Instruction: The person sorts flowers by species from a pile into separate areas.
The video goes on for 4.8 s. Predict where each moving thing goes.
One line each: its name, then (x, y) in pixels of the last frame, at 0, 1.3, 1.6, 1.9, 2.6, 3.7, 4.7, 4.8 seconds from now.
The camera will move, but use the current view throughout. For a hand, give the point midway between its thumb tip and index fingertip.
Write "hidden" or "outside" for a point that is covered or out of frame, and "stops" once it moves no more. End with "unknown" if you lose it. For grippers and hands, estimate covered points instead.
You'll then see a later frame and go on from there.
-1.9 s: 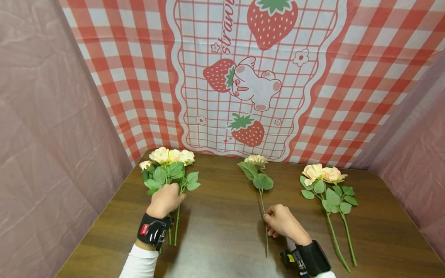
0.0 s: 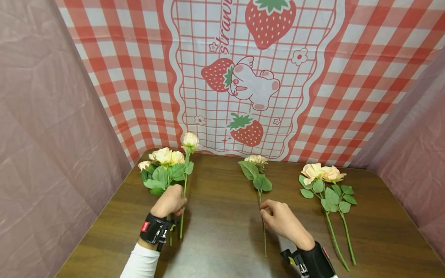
peach rose with long stem: (186, 178) (232, 160) (242, 164) (247, 165) (269, 158) (332, 143) (334, 164) (334, 168)
left hand: (188, 203) (235, 207) (241, 212) (243, 214) (231, 199) (210, 186) stops
right hand: (264, 209) (238, 210) (239, 215) (238, 215) (253, 207) (304, 184) (334, 198) (335, 201)

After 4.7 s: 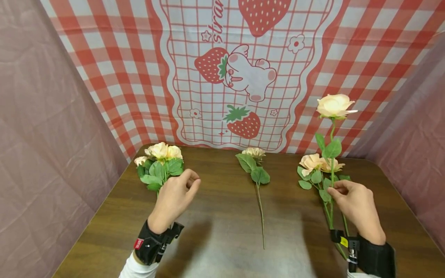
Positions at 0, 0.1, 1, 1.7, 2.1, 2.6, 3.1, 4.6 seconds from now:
peach rose with long stem: (332, 154) (332, 159) (333, 186) stops
peach rose with leafy stem: (164, 174) (164, 174) (164, 174) (164, 174) (164, 174) (164, 174) (167, 174) (187, 158)
left hand: (203, 180) (203, 180) (203, 180) (196, 178) (176, 178) (173, 192) (171, 196) (206, 189)
right hand: (332, 188) (334, 191) (346, 215) (339, 201) (335, 196) (316, 194) (302, 195) (242, 214)

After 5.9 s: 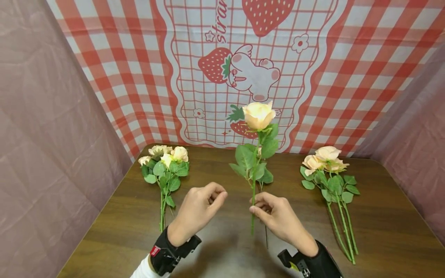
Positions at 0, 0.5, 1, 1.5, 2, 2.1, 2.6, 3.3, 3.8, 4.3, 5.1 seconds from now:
peach rose with leafy stem: (257, 161) (309, 145) (331, 149) (347, 166) (341, 177) (340, 179) (336, 180) stops
left hand: (231, 193) (200, 176) (202, 178) (204, 178) (201, 177) (201, 177) (200, 176) (197, 176) (192, 184) (174, 198) (168, 200)
right hand: (254, 206) (297, 191) (319, 189) (346, 199) (343, 208) (342, 209) (341, 213) (343, 214) (345, 215) (345, 210) (331, 202)

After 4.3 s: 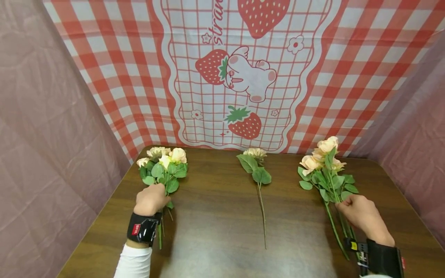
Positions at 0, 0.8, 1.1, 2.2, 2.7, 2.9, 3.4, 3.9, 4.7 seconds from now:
peach rose with broad leaves: (164, 179) (164, 179) (164, 179) (164, 179) (164, 179) (166, 185) (166, 186) (161, 192) (154, 200)
pale yellow-peach rose: (170, 179) (170, 179) (170, 179) (170, 181) (169, 181) (170, 181) (171, 185) (169, 188) (164, 193)
left hand: (172, 200) (166, 201) (164, 202) (166, 204) (165, 206) (164, 205) (166, 207) (162, 210) (161, 216)
right hand: (343, 209) (328, 201) (327, 201) (315, 200) (314, 200) (313, 199) (309, 199) (307, 200) (304, 199)

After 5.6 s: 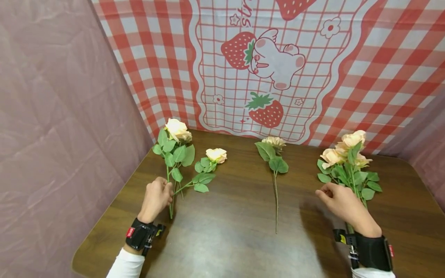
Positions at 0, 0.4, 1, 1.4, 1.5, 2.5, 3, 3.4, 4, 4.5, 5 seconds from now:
peach rose with broad leaves: (169, 161) (170, 156) (196, 142) (220, 140) (224, 139) (259, 158) (283, 146) (350, 132) (371, 174) (365, 179) (366, 180)
left hand: (176, 185) (178, 180) (203, 174) (224, 177) (229, 177) (259, 196) (248, 185) (245, 183) (246, 186) stops
right hand: (319, 193) (318, 193) (303, 194) (286, 199) (282, 199) (256, 198) (283, 187) (337, 177) (375, 212) (375, 216) (371, 217)

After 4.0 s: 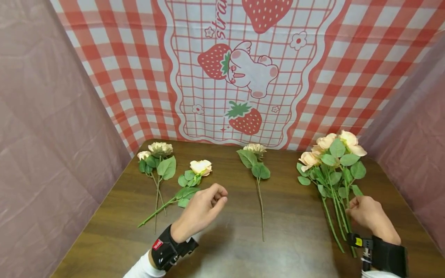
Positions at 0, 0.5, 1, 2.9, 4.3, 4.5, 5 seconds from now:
peach rose with broad leaves: (345, 174) (340, 178) (341, 180) (349, 188) stops
pale yellow-peach rose: (179, 195) (179, 195) (179, 195) (179, 200) (185, 183) (193, 180) (223, 173)
left hand: (231, 196) (230, 198) (229, 198) (158, 214) (172, 209) (180, 208) (206, 209)
right hand: (351, 209) (352, 213) (349, 214) (353, 204) (310, 190) (303, 193) (276, 204)

